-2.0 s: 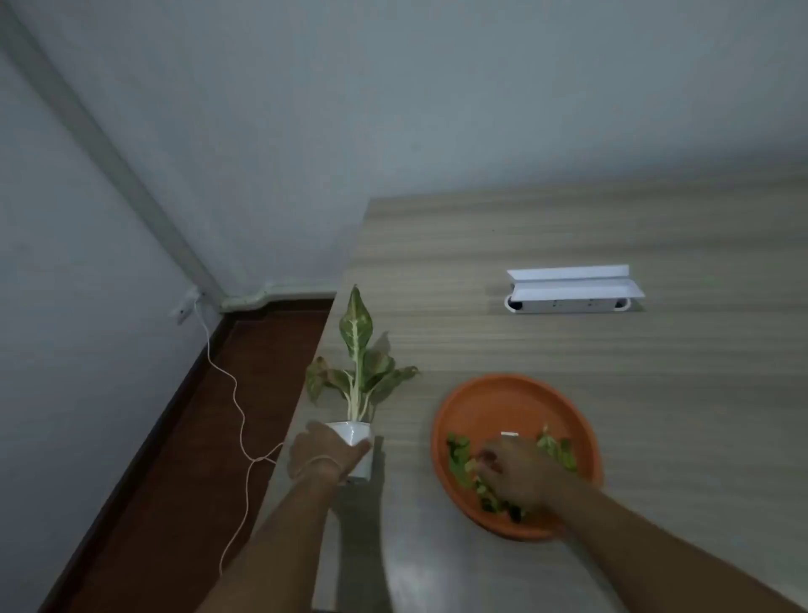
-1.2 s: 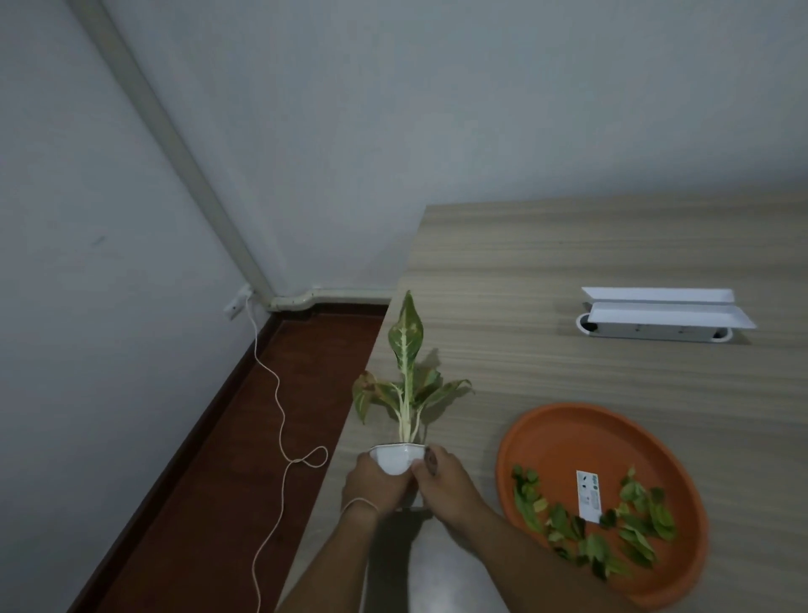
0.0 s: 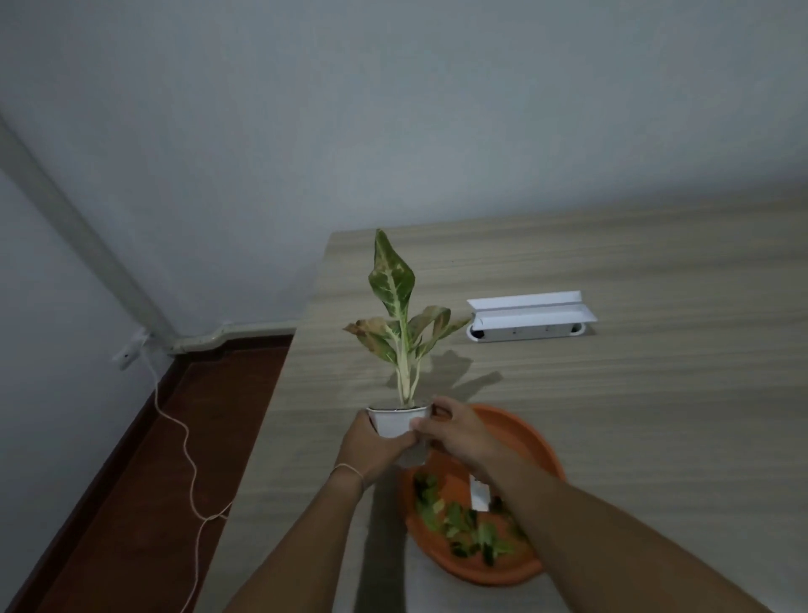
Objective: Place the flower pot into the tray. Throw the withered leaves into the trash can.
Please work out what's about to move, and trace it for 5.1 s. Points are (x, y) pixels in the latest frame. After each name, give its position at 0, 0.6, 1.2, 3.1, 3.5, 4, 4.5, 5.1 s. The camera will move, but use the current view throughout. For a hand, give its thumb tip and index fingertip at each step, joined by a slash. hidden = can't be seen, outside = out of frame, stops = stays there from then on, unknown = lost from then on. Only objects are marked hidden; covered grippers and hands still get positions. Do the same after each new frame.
leafy plant in white pot: (403, 401) (473, 422) (476, 432) stops
bunch of withered green leaves: (428, 498) hidden hidden (441, 493) (420, 487) (219, 592) outside outside
small bunch of withered leaves: (457, 522) (457, 522) (457, 522) hidden hidden (276, 566) outside outside
left hand: (422, 435)/(396, 418) (489, 454)/(490, 439) (481, 480)/(457, 434) (436, 490)/(436, 475) (409, 489)/(420, 483) (208, 604)/(208, 592) outside outside
right hand: (414, 424)/(419, 410) (484, 457)/(491, 424) (484, 478)/(498, 431) (468, 498)/(467, 509) (441, 497)/(440, 519) (269, 565)/(259, 584) outside outside

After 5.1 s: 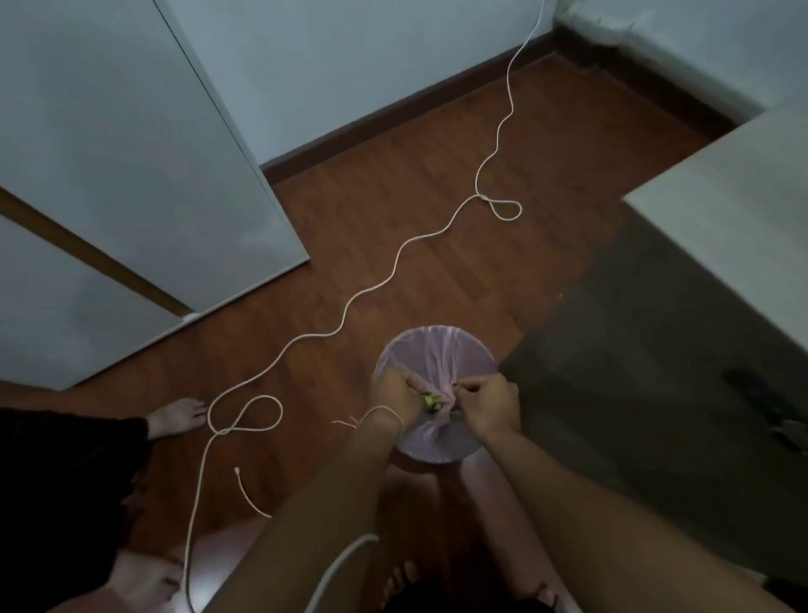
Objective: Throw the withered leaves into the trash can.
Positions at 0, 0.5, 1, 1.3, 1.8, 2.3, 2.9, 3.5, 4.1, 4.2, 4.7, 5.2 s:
small bunch of withered leaves: (454, 393) (440, 401) hidden hidden hidden hidden hidden hidden hidden hidden hidden hidden
bunch of withered leaf scraps: outside outside outside outside outside outside outside outside outside (743, 79) (402, 344) (412, 372)
bunch of green leaf scraps: outside outside outside outside outside outside outside outside outside (752, 179) (451, 346) (448, 383)
left hand: (420, 397)/(423, 396) (420, 388)/(421, 400) (422, 333)/(416, 322) (708, 27)/(626, 63) unknown
right hand: (458, 392)/(454, 402) (447, 381)/(446, 403) (497, 351)/(488, 335) outside unknown

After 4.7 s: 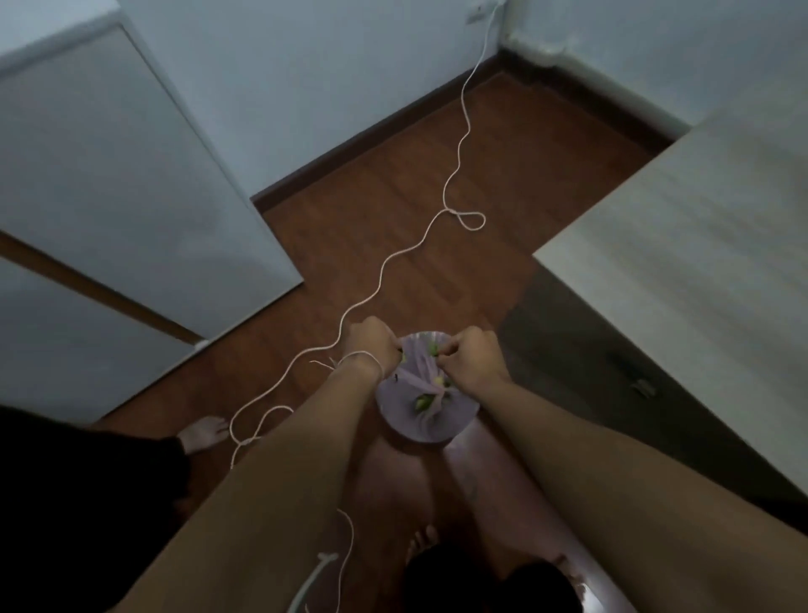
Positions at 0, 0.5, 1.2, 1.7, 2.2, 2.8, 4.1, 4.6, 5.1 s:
bunch of withered leaf scraps: (401, 355) (408, 373) hidden hidden hidden hidden hidden hidden hidden
bunch of green leaf scraps: (437, 350) (437, 379) (435, 383) (441, 387) stops
left hand: (398, 351)/(398, 352) (403, 371)/(406, 372) (414, 375)/(414, 375) (426, 324)/(426, 313) (757, 79)/(739, 73) outside unknown
right hand: (448, 357)/(456, 374) (444, 373)/(454, 388) (442, 374)/(438, 367) (460, 351)/(457, 326) outside outside outside outside outside

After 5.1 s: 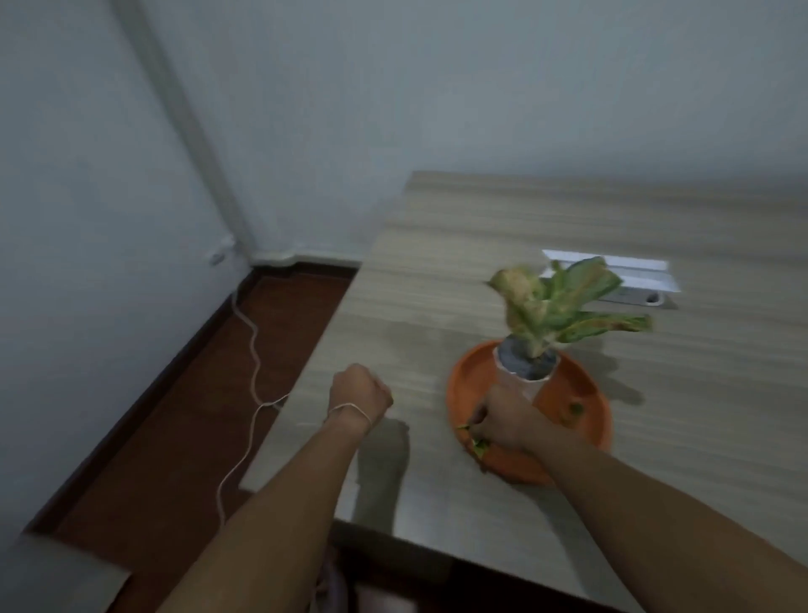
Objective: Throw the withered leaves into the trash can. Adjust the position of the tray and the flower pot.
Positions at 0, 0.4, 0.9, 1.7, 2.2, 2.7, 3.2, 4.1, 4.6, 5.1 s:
clump of withered green leaves: (477, 444) (246, 454) (209, 574) (274, 606) (285, 607) (285, 607) hidden hidden hidden hidden
pinch of withered leaves: (388, 393) (161, 489) (158, 601) hidden hidden hidden hidden hidden hidden hidden
left hand: (384, 393)/(381, 399) (158, 492)/(161, 492) (148, 606)/(158, 601) outside (233, 611)/outside (92, 503)/(103, 520) (296, 291)/(302, 309) (455, 459)/(438, 428) (456, 465)/(438, 428) (455, 467)/(438, 431)
right hand: (478, 432)/(479, 433) (231, 451)/(229, 456) (196, 574)/(191, 584) (260, 597)/(262, 609) (254, 590)/(263, 593) (108, 518)/(124, 491) (348, 279)/(358, 267) (633, 515)/(645, 486) stops

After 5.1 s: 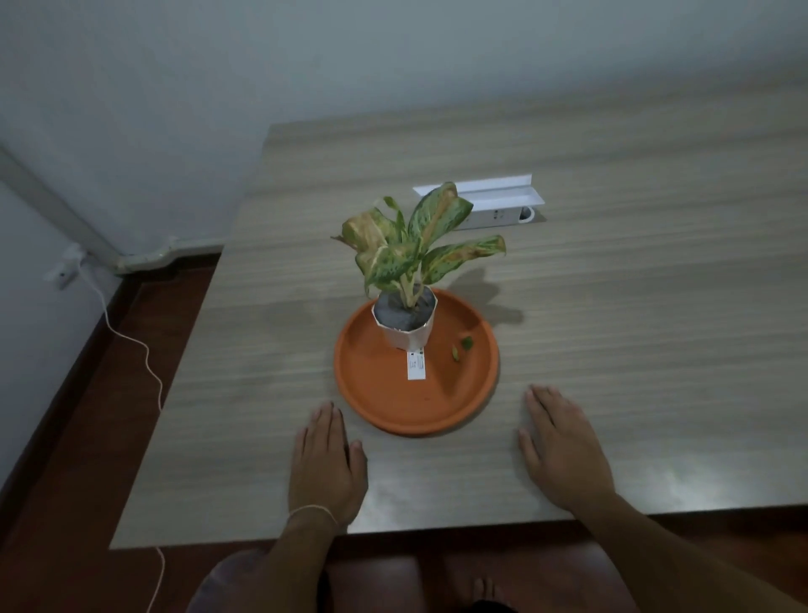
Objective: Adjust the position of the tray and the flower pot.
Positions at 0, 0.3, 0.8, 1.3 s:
left hand: (353, 442)/(332, 409) (353, 442)/(330, 409) (353, 438)/(336, 409) (433, 353)/(429, 333)
right hand: (524, 430)/(534, 396) (523, 431)/(534, 396) (523, 430)/(532, 398) (462, 342)/(467, 339)

